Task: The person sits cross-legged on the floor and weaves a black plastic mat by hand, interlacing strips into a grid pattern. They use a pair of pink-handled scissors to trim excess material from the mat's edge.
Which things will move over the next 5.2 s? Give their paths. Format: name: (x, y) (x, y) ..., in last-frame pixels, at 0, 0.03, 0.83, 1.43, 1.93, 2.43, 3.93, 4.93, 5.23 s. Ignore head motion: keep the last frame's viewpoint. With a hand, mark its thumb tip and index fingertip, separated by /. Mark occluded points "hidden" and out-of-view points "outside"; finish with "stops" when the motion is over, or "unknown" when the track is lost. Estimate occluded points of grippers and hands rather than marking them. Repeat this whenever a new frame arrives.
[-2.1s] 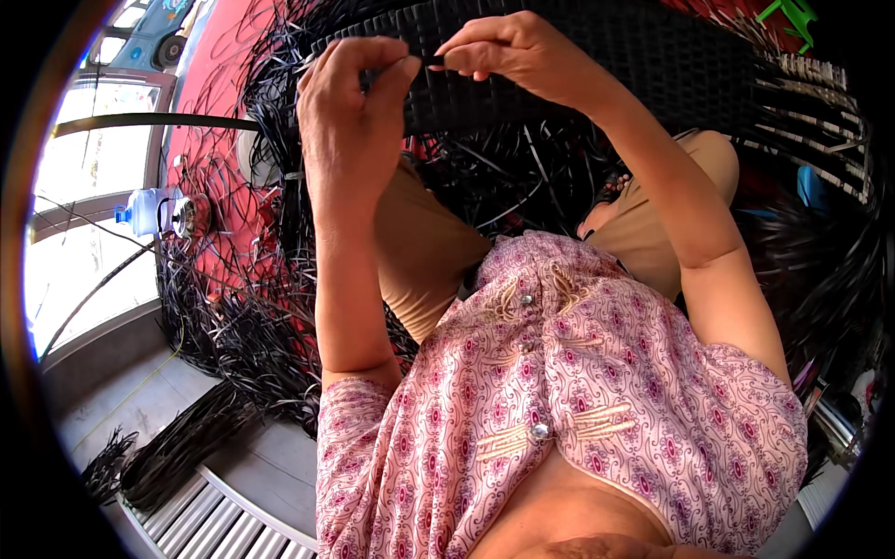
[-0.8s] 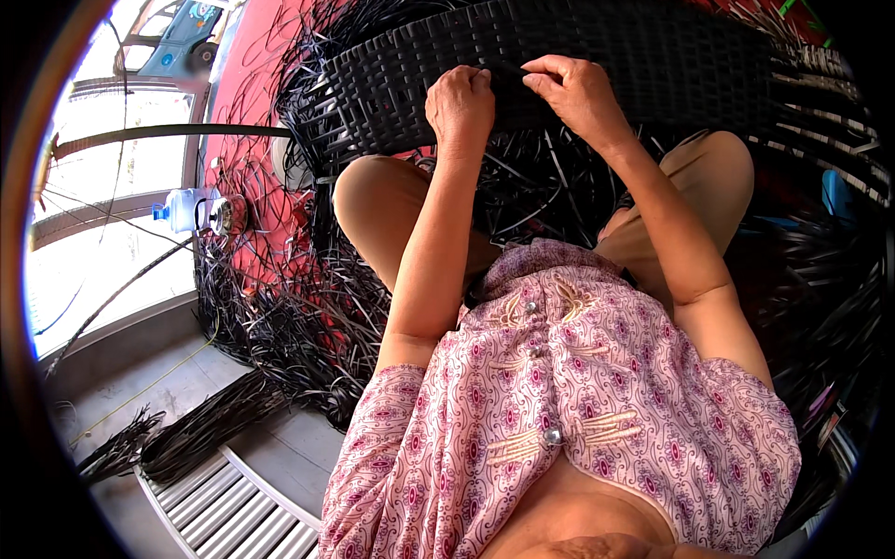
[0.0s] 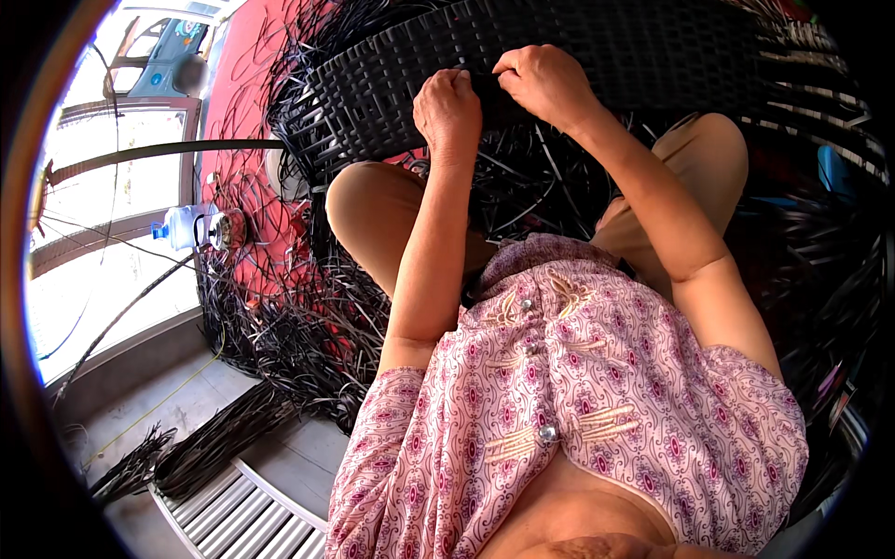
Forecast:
black woven mat: (531, 59) (532, 59) (529, 57) (514, 68) (518, 62) (519, 66) (508, 67) (512, 57) (511, 59)
black plastic weaving strip: (484, 74) (484, 74) (481, 70) (398, 84) (460, 75) (448, 80) (384, 92) (409, 72) (408, 78)
left hand: (463, 72)/(458, 75) (463, 73)/(457, 75) (468, 81)/(464, 77) (366, 90)/(372, 92) (436, 81)/(424, 87) (435, 77)/(428, 83) (374, 97)/(374, 103) (410, 86)/(398, 93) (407, 85)/(400, 91)
right hand: (503, 75)/(501, 70) (503, 74)/(501, 70) (501, 62)/(503, 64) (425, 79)/(415, 54) (454, 59)/(452, 59) (453, 76)/(464, 74) (389, 94)/(383, 81) (404, 66)/(402, 65) (407, 72)/(404, 66)

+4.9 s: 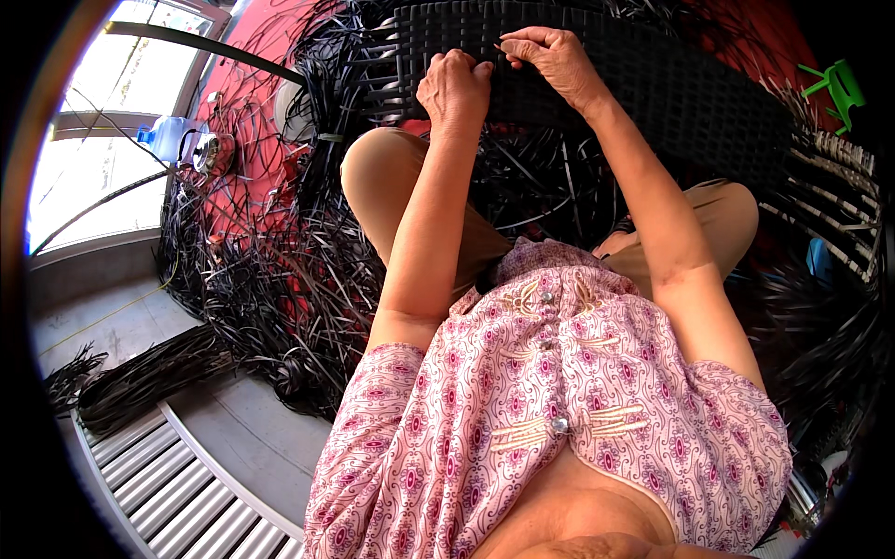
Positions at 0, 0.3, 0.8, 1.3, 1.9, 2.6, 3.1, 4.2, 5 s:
black woven mat: (598, 78) (596, 80) (598, 80) (596, 77) (599, 74) (598, 79) (592, 71) (594, 99) (600, 104)
black plastic weaving strip: (496, 52) (493, 57) (488, 63) (484, 64) (477, 67) (439, 68) (431, 73) (498, 102) (484, 111)
left hand: (488, 65)/(471, 67) (486, 63)/(473, 66) (479, 63)/(472, 64) (479, 66)/(476, 64) (460, 62)/(454, 66) (435, 68)/(428, 73) (397, 75)/(387, 79) (439, 130)/(429, 117) (466, 109)/(458, 113)
right hand: (503, 44)/(497, 41) (501, 50)/(498, 44) (499, 62)/(502, 61) (494, 61)/(496, 61) (493, 69)/(493, 55) (449, 67)/(444, 60) (451, 66)/(454, 63) (505, 49)/(487, 45) (493, 108)/(494, 103)

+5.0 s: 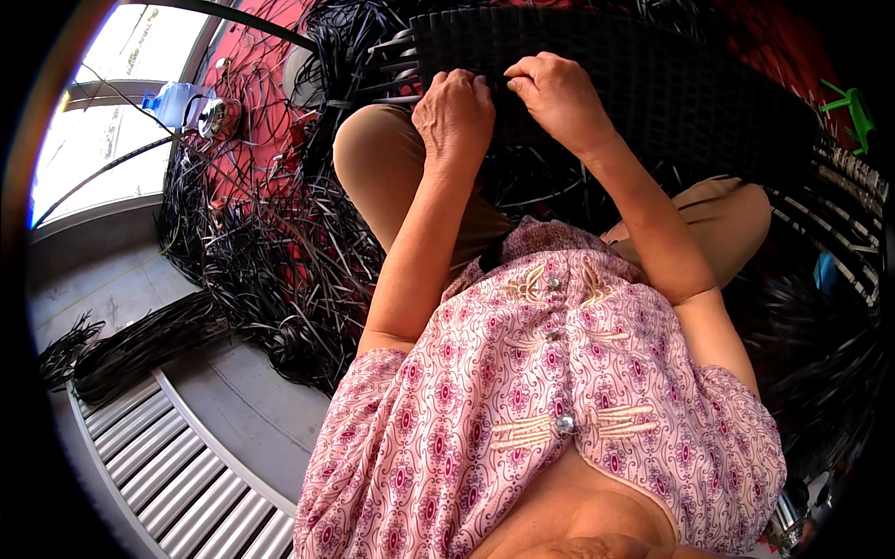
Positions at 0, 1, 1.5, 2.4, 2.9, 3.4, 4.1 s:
black plastic weaving strip: (499, 82) (483, 87) (479, 82) (434, 87) (447, 62) (455, 72) (461, 78)
left hand: (480, 79)/(471, 83) (477, 87)/(471, 81) (469, 86)/(463, 88) (422, 82)/(416, 87) (434, 52)/(422, 42) (438, 84)/(432, 85) (446, 81)/(436, 84)
right hand: (509, 80)/(510, 75) (493, 85)/(499, 82) (487, 87)/(492, 72) (444, 88)/(434, 73) (456, 66)/(447, 71) (470, 55)/(462, 55) (469, 76)/(473, 72)

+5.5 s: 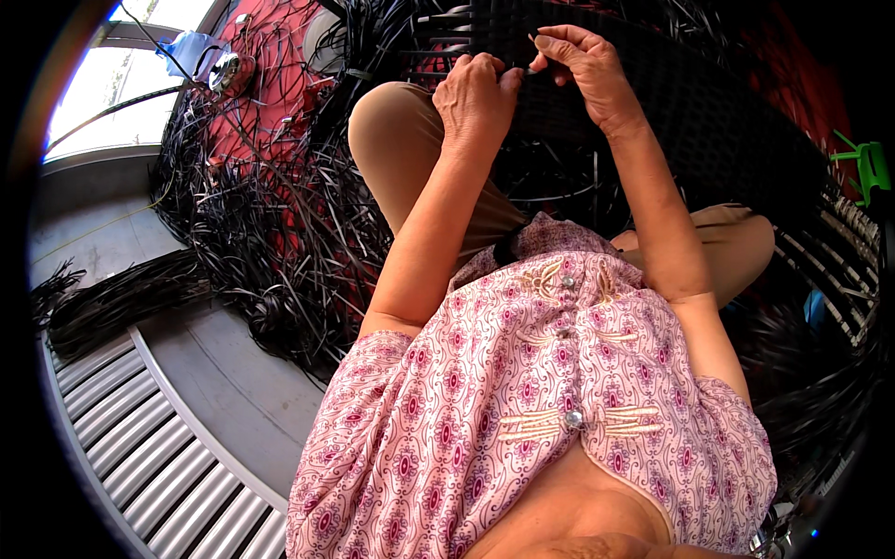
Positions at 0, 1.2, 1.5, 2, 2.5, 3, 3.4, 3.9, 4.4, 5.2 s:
black plastic weaving strip: (527, 67) (521, 69) (515, 57) (499, 67) (501, 72) (505, 74) (498, 72) (492, 72) (487, 77) (496, 73)
left hand: (516, 72)/(496, 69) (498, 67)/(473, 65) (492, 65)/(471, 61) (489, 64)/(479, 64) (486, 74)/(482, 71) (493, 73)/(485, 70) (487, 74)/(486, 72) (483, 80)/(475, 70) (488, 86)/(468, 69) (490, 89)/(478, 72)
right hand: (539, 38)/(531, 39) (540, 42)/(529, 40) (526, 48)/(518, 45) (512, 60)/(514, 60) (515, 63)/(519, 66) (523, 69)/(523, 69) (511, 67)/(510, 68) (509, 72)/(502, 64) stops

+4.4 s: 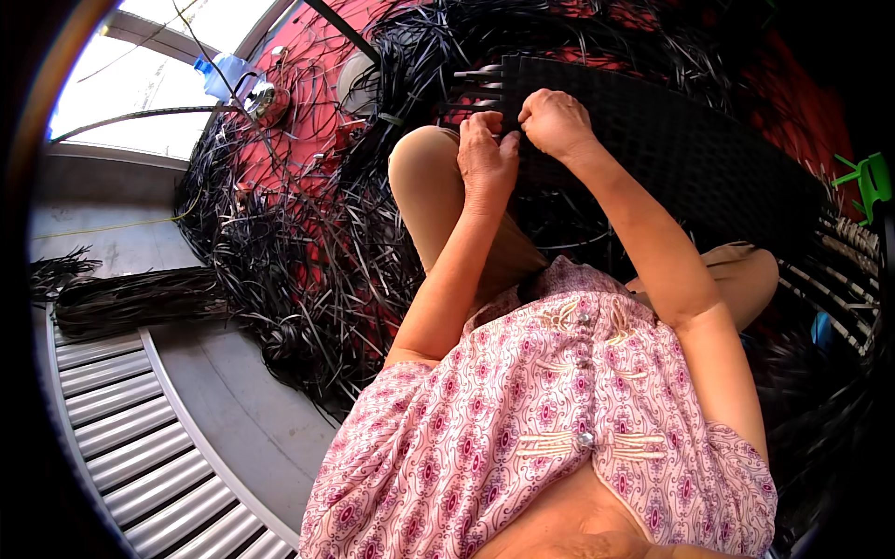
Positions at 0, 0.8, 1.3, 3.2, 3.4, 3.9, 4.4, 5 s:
black plastic weaving strip: (513, 126) (521, 122) (525, 123) (480, 110) (481, 112) (476, 116) (448, 119) (439, 112)
left hand: (515, 134)/(497, 117) (516, 137)/(506, 120) (540, 140)/(513, 114) (483, 113)/(483, 113) (491, 112)/(489, 115) (477, 110)/(475, 118) (442, 107)/(444, 114) (435, 102)/(439, 111)
right hand: (528, 121)/(526, 117) (532, 123)/(528, 117) (532, 122)/(525, 119) (548, 169)/(550, 145) (547, 169)/(548, 147) (548, 173)/(549, 152) (537, 167)/(544, 150) (535, 161)/(540, 146)

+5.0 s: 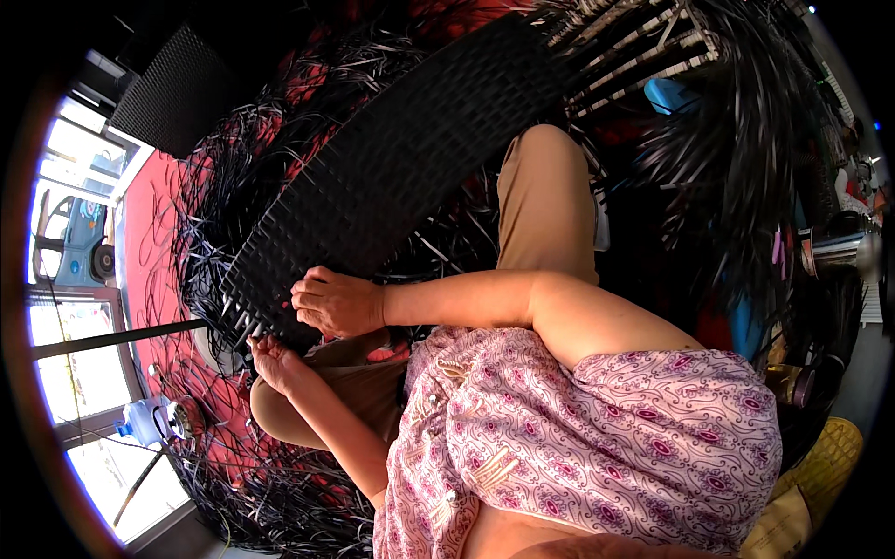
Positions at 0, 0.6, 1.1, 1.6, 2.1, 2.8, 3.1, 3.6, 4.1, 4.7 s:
black woven mat: (389, 165) (385, 145) (367, 143) (364, 158) (358, 178) (353, 185) (350, 188) (348, 202) (351, 199) (363, 196)
black plastic weaving strip: (256, 340) (243, 341) (219, 351) (204, 374) (198, 401) (199, 392) (195, 374) (209, 357) stops
left hand: (247, 336)/(254, 339) (234, 335)/(244, 340) (220, 334)/(228, 339) (210, 362)/(218, 367) (204, 384)/(211, 389) (199, 386)/(206, 391) (194, 364)/(200, 368) (202, 347)/(207, 351) stops
right hand: (311, 324)/(304, 310) (304, 330)/(295, 316) (287, 347)/(283, 332) (261, 314)/(266, 305) (254, 328)/(253, 316) (255, 336)/(250, 317) (256, 326)/(250, 311) (280, 304)/(274, 296) (507, 105)/(510, 104) (529, 77)/(536, 84)

